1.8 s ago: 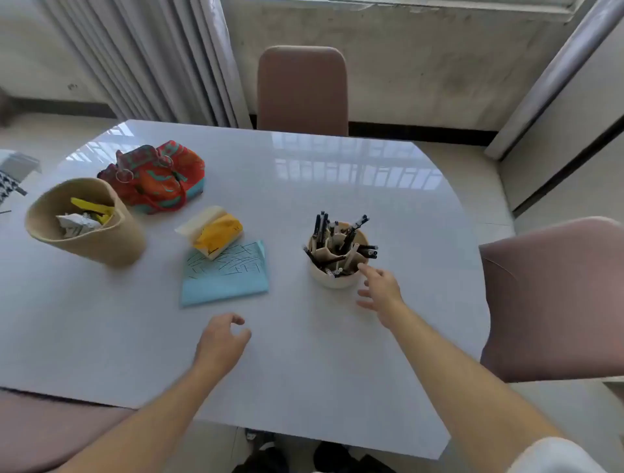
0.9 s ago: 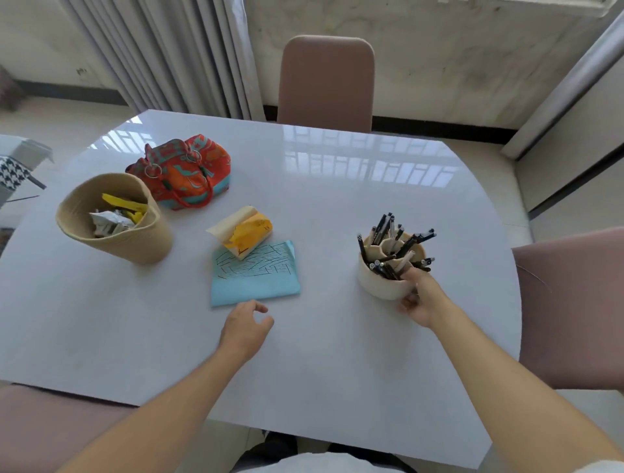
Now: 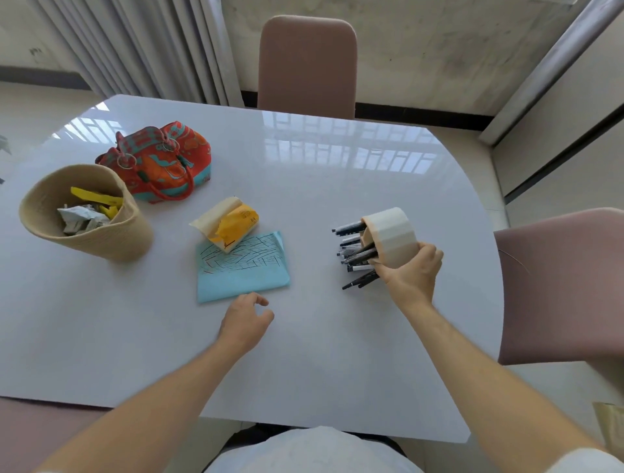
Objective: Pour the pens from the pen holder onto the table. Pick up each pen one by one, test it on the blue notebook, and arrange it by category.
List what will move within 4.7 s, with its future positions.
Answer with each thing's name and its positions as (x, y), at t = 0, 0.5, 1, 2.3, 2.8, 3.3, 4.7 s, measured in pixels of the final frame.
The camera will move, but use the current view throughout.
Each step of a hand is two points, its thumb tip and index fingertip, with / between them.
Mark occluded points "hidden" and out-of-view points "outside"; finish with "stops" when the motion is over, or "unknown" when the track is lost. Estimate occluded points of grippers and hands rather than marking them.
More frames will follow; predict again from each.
cream round pen holder: (391, 237) (387, 235) (427, 220) (450, 249) stops
blue notebook: (242, 266) (242, 266) (242, 266) (242, 266) (234, 272) (225, 320) (326, 338)
bunch of black and white pens: (357, 254) (334, 267) (337, 260) stops
black pen with clear cap: hidden (276, 270) (276, 270) (276, 270) (276, 270) (250, 321) (385, 362)
all-black capped pen: hidden hidden (330, 357) (344, 304) (354, 302) stops
left hand: (268, 311)/(266, 305) (305, 320)/(292, 284) (305, 319)/(292, 287) (326, 300)/(328, 292) (240, 303)/(241, 289) (228, 363)/(234, 347) (344, 370)/(348, 374)
right hand: (371, 262)/(412, 249) (380, 268)/(414, 243) (425, 257)/(463, 231) (401, 327)/(402, 324) (331, 333)/(330, 330) (275, 322)/(278, 317) (362, 356)/(359, 361)

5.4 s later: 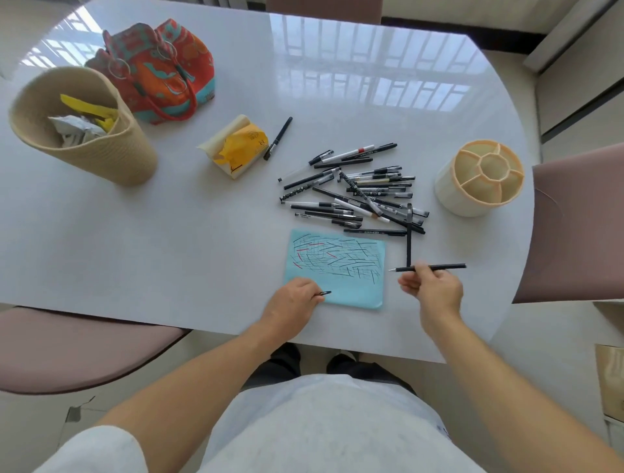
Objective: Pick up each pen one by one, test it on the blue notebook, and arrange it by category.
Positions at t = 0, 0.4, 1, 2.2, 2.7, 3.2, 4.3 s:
black pen with clear cap: (431, 267) (359, 283) (315, 283) (376, 277) (370, 275) (449, 275) (450, 276)
black pen with clear cap: (409, 236) (409, 236) (409, 236) (409, 236) (409, 236) (409, 236) (369, 279)
left hand: (320, 292)/(316, 292) (305, 301)/(301, 297) (302, 310)/(302, 302) (322, 288)/(320, 284) (336, 285)/(335, 287) (328, 291)/(331, 274) (335, 291)/(338, 259)
right hand: (417, 265)/(410, 271) (348, 283)/(341, 275) (307, 282)/(304, 277) (366, 275)/(362, 278) (361, 274)/(356, 280) (446, 269)/(446, 278) (380, 288)/(381, 283)

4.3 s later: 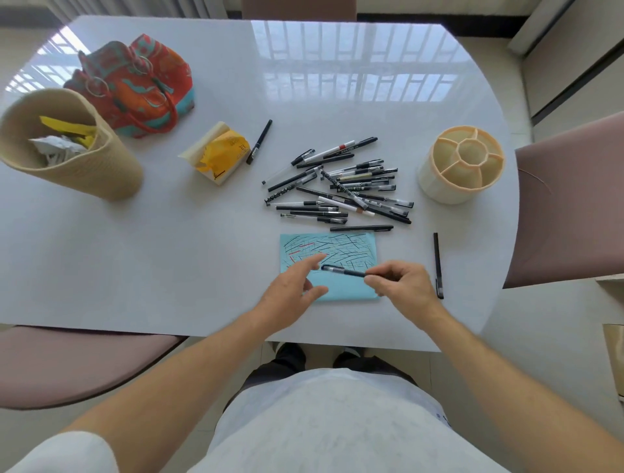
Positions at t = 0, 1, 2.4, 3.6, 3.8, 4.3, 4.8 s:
black pen with clear cap: (355, 273) (328, 276) (358, 273) (434, 263) (436, 262) (425, 254) (425, 254)
all-black capped pen: (361, 228) (361, 228) (361, 228) (361, 228) (361, 228) (357, 226) (360, 264)
left hand: (323, 288)/(324, 256) (295, 298)/(293, 294) (317, 288)/(316, 286) (308, 282)/(307, 272) (304, 285)/(303, 276) (296, 287)/(296, 278) (324, 289)/(326, 276)
right hand: (367, 281)/(367, 276) (325, 276)/(319, 274) (352, 271)/(350, 276) (428, 264)/(431, 257) (430, 260)/(435, 253) (382, 227)/(366, 218) (348, 271)/(353, 268)

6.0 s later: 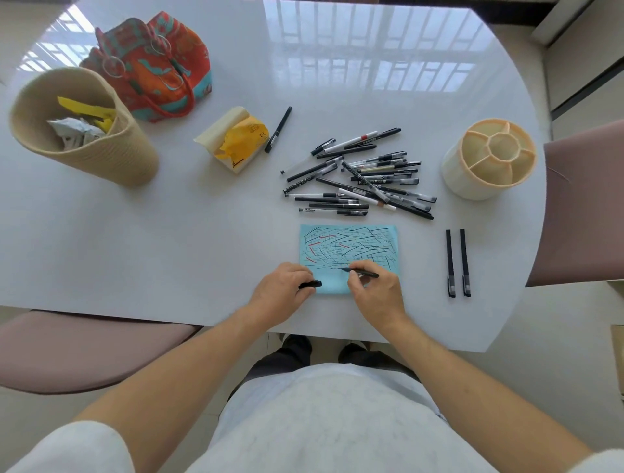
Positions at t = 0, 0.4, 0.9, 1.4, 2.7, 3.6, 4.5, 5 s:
all-black capped pen: (362, 272) (379, 275) (380, 271) (440, 262) (454, 261) stops
all-black capped pen: (406, 208) (406, 208) (406, 208) (406, 208) (393, 265) (372, 277) (395, 283) (401, 268)
left hand: (312, 287)/(311, 280) (324, 283)/(323, 277) (349, 280)/(347, 283) (324, 280)/(324, 263) (361, 277)/(367, 280) (331, 287)/(329, 283) (346, 283)/(345, 279) (362, 282)/(360, 280)
right hand: (351, 274)/(346, 269) (369, 275)/(367, 274) (370, 272)/(367, 272) (439, 262)/(444, 253) (381, 267)/(378, 267) (364, 279)/(357, 271) (381, 280)/(378, 280) (387, 265)/(383, 270)

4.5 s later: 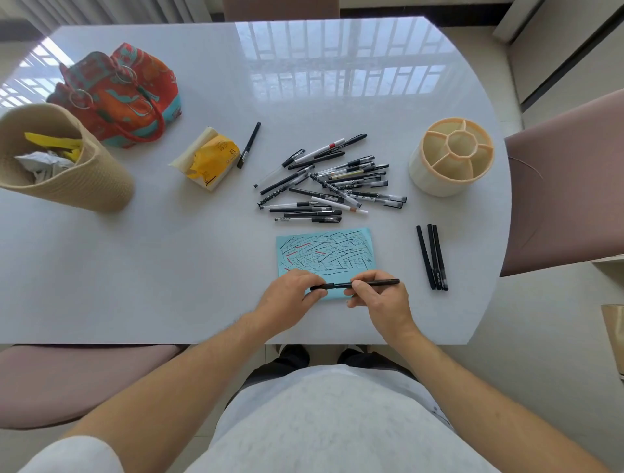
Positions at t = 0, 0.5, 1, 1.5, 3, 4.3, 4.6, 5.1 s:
all-black capped pen: (366, 284) (370, 268) (414, 250) (418, 257) stops
white patterned pen: (380, 196) (380, 196) (380, 196) (382, 191) (376, 279) (377, 285) (377, 283) (407, 261)
left hand: (323, 288)/(323, 284) (338, 286)/(337, 284) (302, 285)/(303, 273) (287, 288)/(290, 276) (324, 298)/(322, 294) (336, 292)/(337, 293) (339, 290)/(340, 295) (300, 288)/(306, 278)
right hand: (356, 282)/(353, 282) (361, 267)/(358, 272) (413, 251)/(418, 240) (386, 204)/(380, 203) (363, 277)/(361, 275) (361, 286)/(360, 288) (361, 283)/(357, 285) (404, 254)/(409, 245)

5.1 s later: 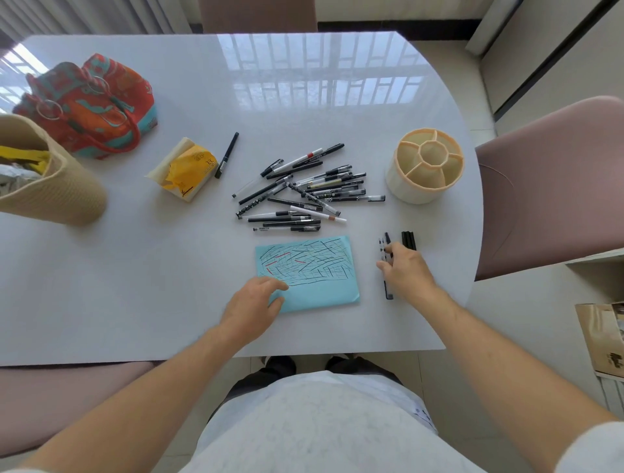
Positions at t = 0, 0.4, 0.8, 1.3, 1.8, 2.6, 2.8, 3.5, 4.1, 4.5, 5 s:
black gel pen with clear cap: (357, 198) (357, 198) (361, 206) (342, 273) (343, 268) (289, 285) (300, 280) (319, 278) (377, 267) (375, 277) (375, 277)
clear gel pen with black grip: (315, 200) (315, 200) (315, 200) (315, 200) (315, 200) (315, 200) (315, 200) (315, 200) (315, 200) (313, 198) (338, 199)
left hand: (279, 298)/(285, 288) (271, 298)/(277, 289) (260, 296)/(267, 288) (308, 298)/(313, 283) (255, 309)/(254, 312) (266, 313)/(266, 304) (267, 308)/(266, 302) (293, 297)/(291, 300) (266, 302)/(271, 291) (263, 305)/(268, 295) (257, 296)/(265, 288)
right hand: (382, 262)/(387, 252) (375, 212)/(372, 204) (374, 213)/(371, 207) (334, 278)/(332, 278) (335, 267)/(329, 273) (286, 289)/(284, 289) (300, 284)/(298, 282) (315, 279)/(313, 283) (381, 263)/(383, 254) (327, 207)/(324, 204) (332, 217)/(334, 212)

